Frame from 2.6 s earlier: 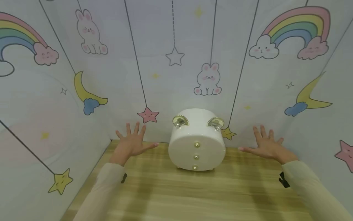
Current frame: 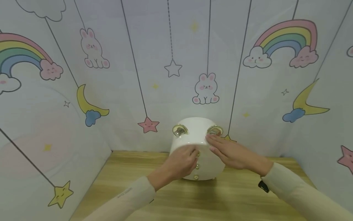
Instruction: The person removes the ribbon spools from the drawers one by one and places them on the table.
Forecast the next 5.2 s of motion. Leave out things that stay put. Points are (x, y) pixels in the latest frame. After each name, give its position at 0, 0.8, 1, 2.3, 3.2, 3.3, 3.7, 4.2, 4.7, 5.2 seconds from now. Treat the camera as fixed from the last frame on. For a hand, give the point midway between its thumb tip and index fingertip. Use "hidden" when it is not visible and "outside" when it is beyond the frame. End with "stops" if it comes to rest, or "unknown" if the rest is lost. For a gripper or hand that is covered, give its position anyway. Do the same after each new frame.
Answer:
white arched drawer with gold knob: (197, 152) (197, 152) (197, 153) (197, 156) (196, 164) (197, 165) (197, 167) (198, 171) (197, 174) (197, 174)
cream ribbon spool: hidden hidden hidden hidden (196, 156) (196, 156) (197, 159) (197, 163) stops
left hand: (194, 155) (196, 154) (195, 153) (196, 156) (194, 168) (194, 170) (195, 174) (196, 181) (195, 185) (195, 185)

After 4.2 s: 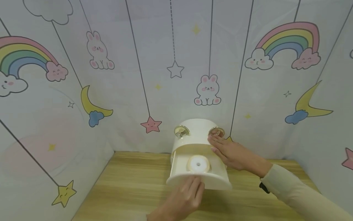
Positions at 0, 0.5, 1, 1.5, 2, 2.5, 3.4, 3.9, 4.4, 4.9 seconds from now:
left hand: (197, 182) (196, 186) (196, 186) (197, 188) (195, 175) (190, 162) (199, 163) (200, 164) (202, 167) (202, 168)

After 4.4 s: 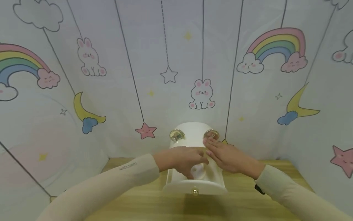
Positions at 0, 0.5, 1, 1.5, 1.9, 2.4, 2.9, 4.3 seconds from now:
cream ribbon spool: (196, 169) (196, 170) (197, 170) (197, 169) (195, 167) (190, 162) (180, 159) (144, 163)
left hand: (197, 171) (198, 172) (197, 172) (197, 172) (195, 169) (190, 164) (180, 160) (145, 163)

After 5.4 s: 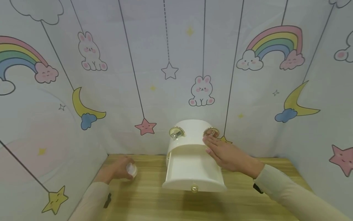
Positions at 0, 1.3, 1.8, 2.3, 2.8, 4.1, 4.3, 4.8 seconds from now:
cream ribbon spool: (130, 171) (125, 176) stops
left hand: (132, 169) (128, 174) (131, 170) (140, 162) (154, 157) (186, 184) (193, 191) (193, 189)

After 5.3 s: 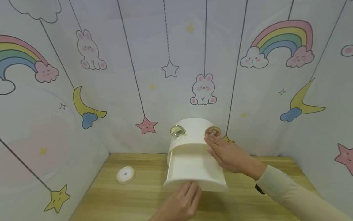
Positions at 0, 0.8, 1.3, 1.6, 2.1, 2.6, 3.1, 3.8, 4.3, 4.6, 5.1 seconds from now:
white arched drawer with gold knob: (196, 174) (195, 171) (195, 166) (195, 162) (195, 158) (195, 153) stops
left hand: (194, 188) (195, 182) (194, 173) (192, 167) (193, 162) (194, 157) (194, 154) (194, 159) (193, 169) (192, 170) (194, 167)

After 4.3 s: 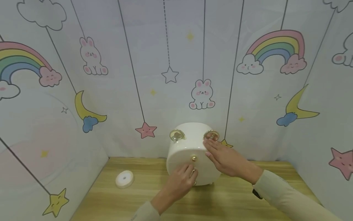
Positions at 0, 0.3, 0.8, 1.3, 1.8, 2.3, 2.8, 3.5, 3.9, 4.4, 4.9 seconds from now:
white rectangular drawer with gold knob: (194, 171) (194, 171) (195, 171) (194, 171) (194, 172) (194, 172) (194, 174) (194, 180) (195, 184) (194, 188) (195, 192)
left hand: (192, 172) (192, 173) (193, 170) (191, 169) (190, 169) (191, 170) (191, 174) (191, 185) (192, 193) (193, 200) (197, 210)

